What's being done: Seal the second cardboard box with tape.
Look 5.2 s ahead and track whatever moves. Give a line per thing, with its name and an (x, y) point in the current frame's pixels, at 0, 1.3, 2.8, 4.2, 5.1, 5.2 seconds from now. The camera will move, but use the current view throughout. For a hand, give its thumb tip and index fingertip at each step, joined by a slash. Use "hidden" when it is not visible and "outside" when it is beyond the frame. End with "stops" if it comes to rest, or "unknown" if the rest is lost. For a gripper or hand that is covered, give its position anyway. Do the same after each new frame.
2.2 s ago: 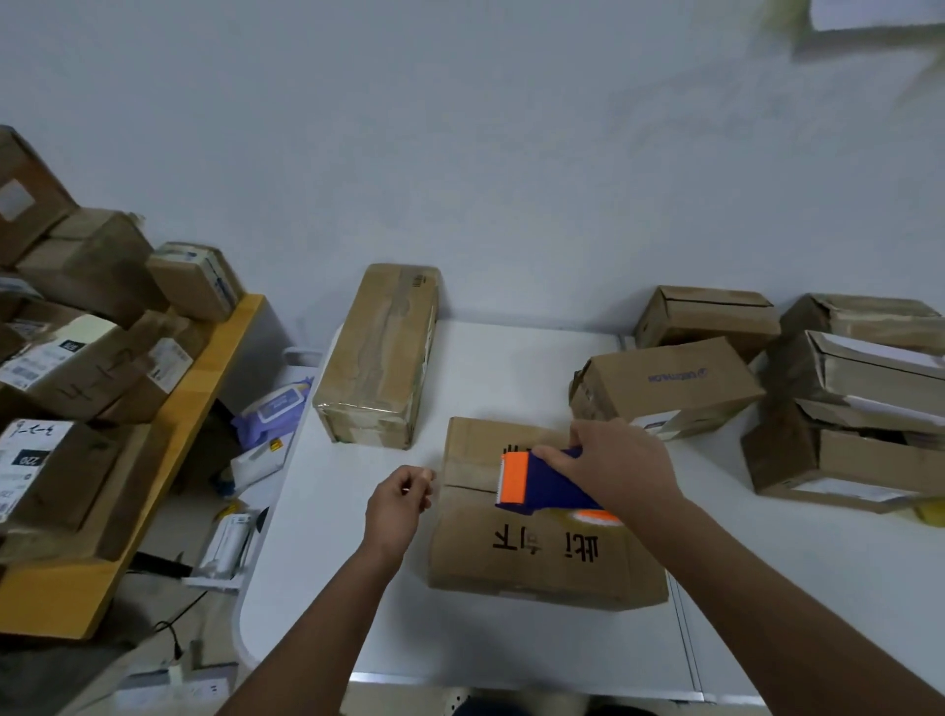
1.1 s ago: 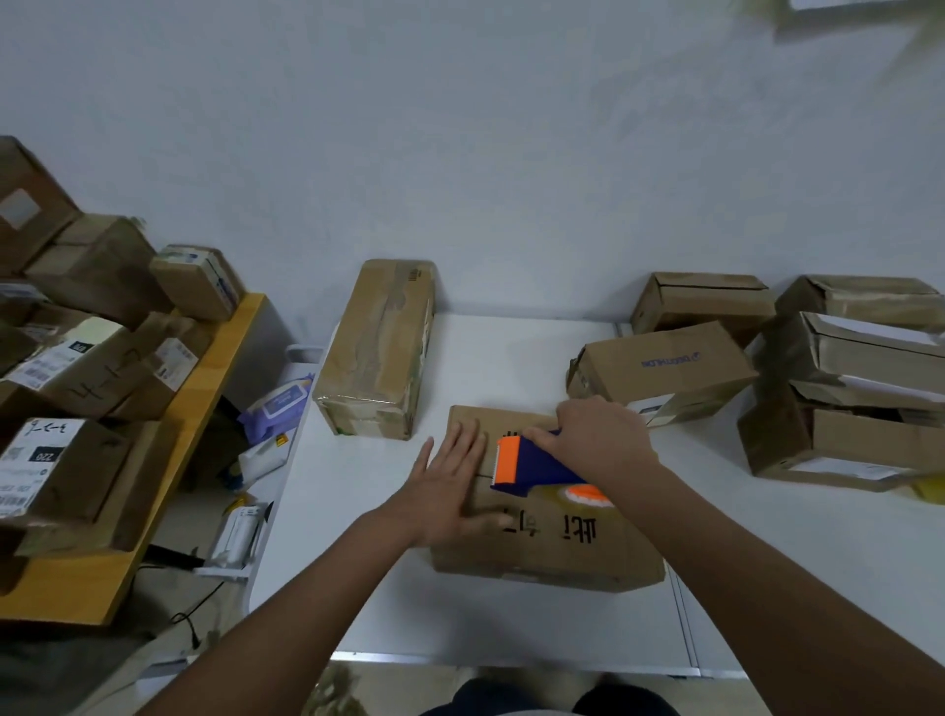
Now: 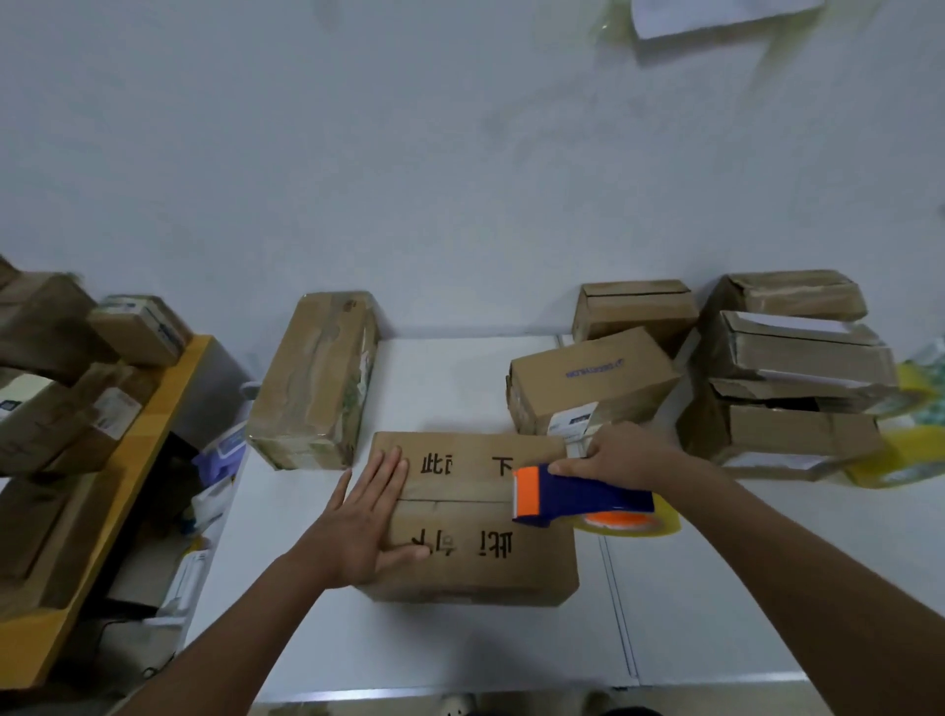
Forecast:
cardboard box with black Chinese characters: (470, 512) (441, 505) (455, 495) (446, 492) (445, 496) (444, 502)
orange and blue tape dispenser: (588, 499) (559, 506) (612, 583) (599, 566) (638, 547) (638, 547)
left hand: (429, 548)/(401, 454) (492, 585)/(480, 468) (546, 525)/(507, 460) (539, 527)/(518, 477) (504, 619)/(472, 528) (505, 615)/(476, 524)
right hand: (544, 464)/(587, 468) (519, 466)/(565, 478) (605, 546)/(618, 582) (583, 532)/(616, 552) (544, 602)/(514, 619) (516, 596)/(495, 607)

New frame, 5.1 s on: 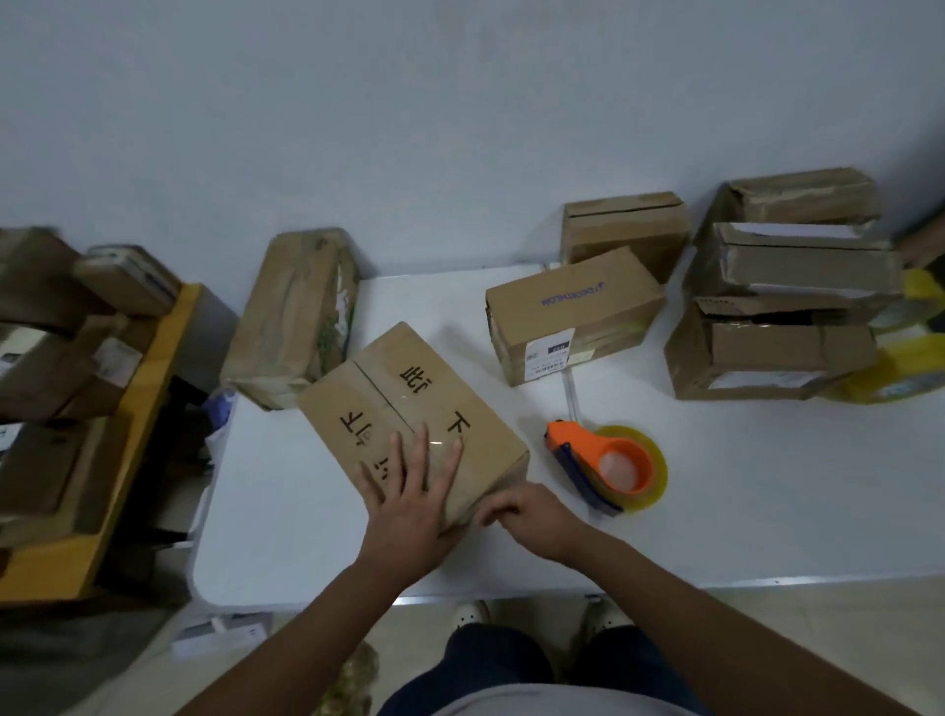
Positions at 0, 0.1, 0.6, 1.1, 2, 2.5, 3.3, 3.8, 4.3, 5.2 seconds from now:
cardboard box with black Chinese characters: (413, 424) (416, 429) (427, 418) (438, 396) stops
orange and blue tape dispenser: (607, 465) (607, 465) (590, 459) (592, 455) (588, 439) (562, 440) (591, 443) (623, 430) (608, 436) (598, 433)
left hand: (476, 533)/(446, 453) (477, 530)/(450, 450) (416, 523)/(438, 443) (439, 486)/(428, 413) (511, 398)/(525, 400) (418, 398)/(425, 408) (345, 443)/(352, 442) (346, 468)/(351, 475) (371, 459)/(344, 477) (340, 479)/(354, 486)
right hand: (512, 517)/(482, 533) (485, 513)/(466, 522) (590, 481)/(590, 469) (545, 434)/(559, 444) (594, 388)/(599, 412) (530, 393)/(557, 406) (554, 399)/(587, 418) (583, 389)/(628, 410) (569, 398)/(616, 412) (563, 403)/(599, 406)

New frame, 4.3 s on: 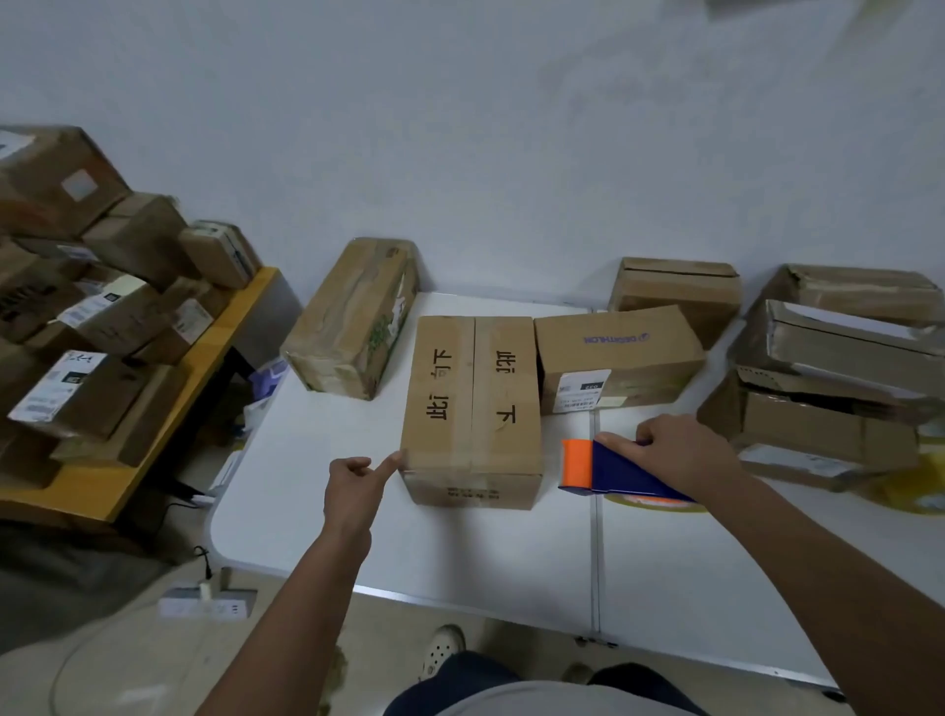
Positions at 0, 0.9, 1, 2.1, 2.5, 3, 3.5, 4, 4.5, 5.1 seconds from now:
orange and blue tape dispenser: (629, 472) (619, 472) (618, 473) (605, 487) (611, 485) (628, 490) (617, 485) (595, 480) (639, 473) (630, 486)
left hand: (399, 449)/(369, 461) (366, 462)/(377, 471) (368, 464)/(379, 474) (500, 440)/(510, 425) (520, 445)/(535, 414) (521, 447)/(536, 416) (517, 446)/(531, 419) stops
right hand: (597, 431)/(640, 455) (590, 437)/(623, 449) (588, 435)/(622, 448) (580, 446)/(615, 476) (592, 448)/(628, 480) (613, 454)/(643, 482) (617, 468)/(636, 468) (593, 461)/(621, 462) (632, 476)/(650, 476) (551, 481)/(542, 474)

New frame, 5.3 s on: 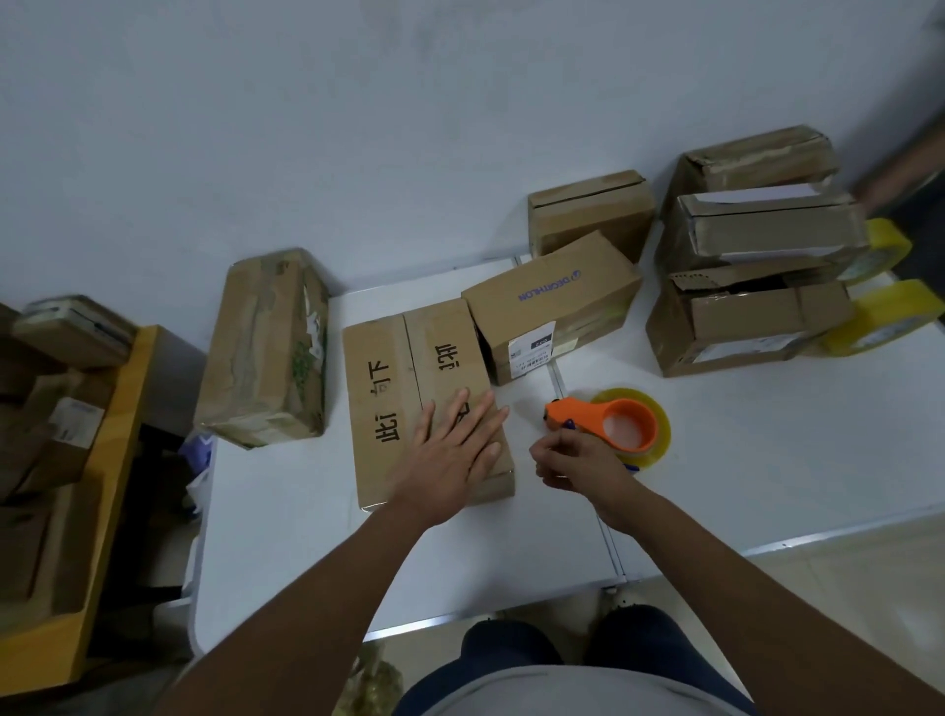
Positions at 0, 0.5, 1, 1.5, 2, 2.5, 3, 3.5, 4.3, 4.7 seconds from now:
left hand: (492, 443)/(500, 404) (488, 480)/(497, 420) (511, 488)/(490, 434) (493, 492)/(496, 426) (490, 483)/(494, 420) (490, 483)/(494, 421) (493, 481)/(492, 420) (322, 419)/(335, 410) (321, 507)/(336, 509) (351, 480)/(357, 489)
right hand: (533, 453)/(533, 456) (537, 448)/(536, 448) (538, 443)/(533, 450) (525, 438)/(525, 449) (508, 427)/(503, 436) (509, 433)/(501, 413) (485, 479)/(490, 402) (422, 496)/(419, 428) (386, 507)/(391, 434) (383, 504)/(387, 435)

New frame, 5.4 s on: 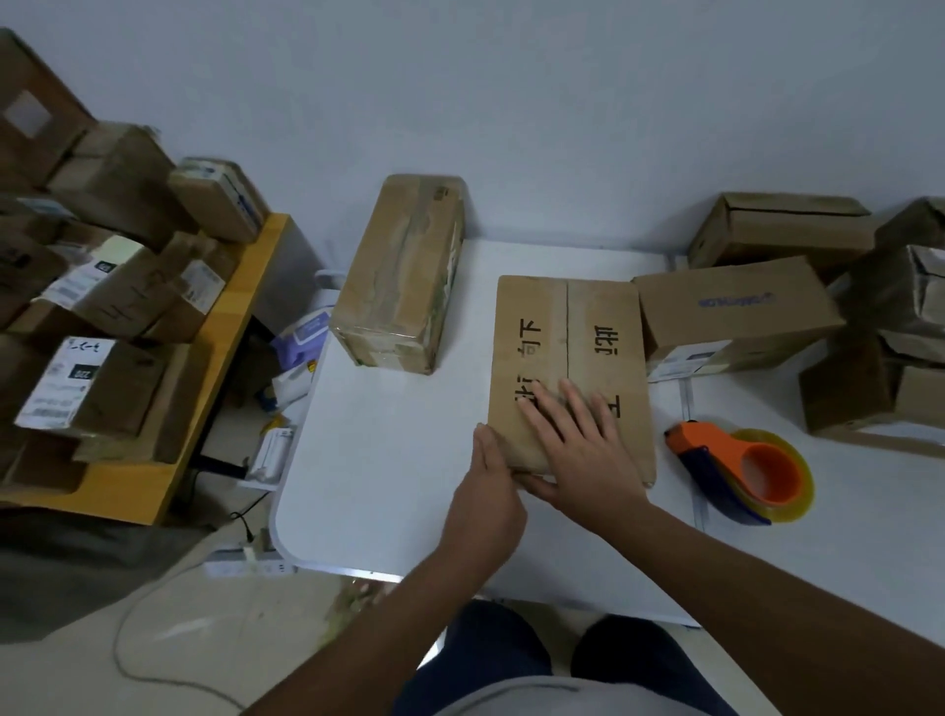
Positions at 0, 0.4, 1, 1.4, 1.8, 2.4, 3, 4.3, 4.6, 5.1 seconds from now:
cardboard box with black Chinese characters: (569, 379) (570, 379) (486, 430) (489, 436) (559, 449) (558, 389) (563, 380) (572, 366) stops
orange and blue tape dispenser: (740, 472) (740, 472) (740, 472) (740, 472) (740, 472) (733, 466) (727, 444) (691, 431) (685, 432) (744, 447)
left hand: (507, 470)/(486, 416) (507, 434)/(506, 411) (559, 482)/(539, 388) (493, 526)/(555, 462) (509, 489)/(597, 499) (564, 486)/(567, 413) (581, 470)/(589, 413) (617, 412)/(622, 407) (595, 406)/(609, 405) (475, 382)/(482, 385)
right hand: (514, 473)/(528, 402) (516, 460)/(523, 394) (645, 406)/(644, 401) (607, 395)/(610, 379) (676, 456)/(671, 453) (707, 489)/(725, 476) (721, 435)/(722, 418) (707, 386)/(705, 390) (705, 395)/(706, 391) (747, 409)/(754, 409)

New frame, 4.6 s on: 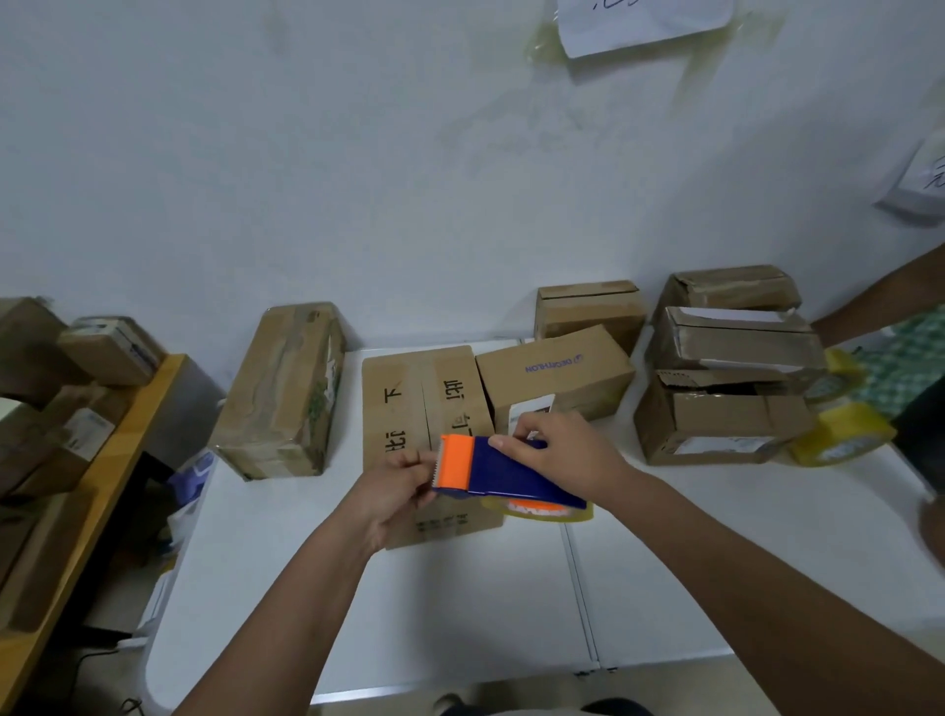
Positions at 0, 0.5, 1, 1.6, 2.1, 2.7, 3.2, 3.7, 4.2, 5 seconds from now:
orange and blue tape dispenser: (511, 475) (568, 479) (571, 475) (591, 466) (581, 466) (570, 483) (553, 495) (562, 497) (566, 497) (594, 504)
left hand: (436, 468)/(449, 466) (333, 468)/(338, 469) (348, 490)/(348, 505) (338, 496)/(341, 514) (369, 492)/(338, 527) (360, 493)/(336, 508) (351, 488)/(333, 504) (432, 531)/(447, 488) (495, 468)/(508, 440) (492, 469)/(503, 441)
right hand: (492, 438)/(507, 436) (536, 444)/(554, 445) (529, 446)/(565, 454) (552, 437)/(586, 448) (544, 440)/(573, 445) (533, 454)/(567, 466) (522, 465)/(559, 485) (535, 467)/(566, 487) (539, 464)/(570, 490) (577, 478)/(598, 499)

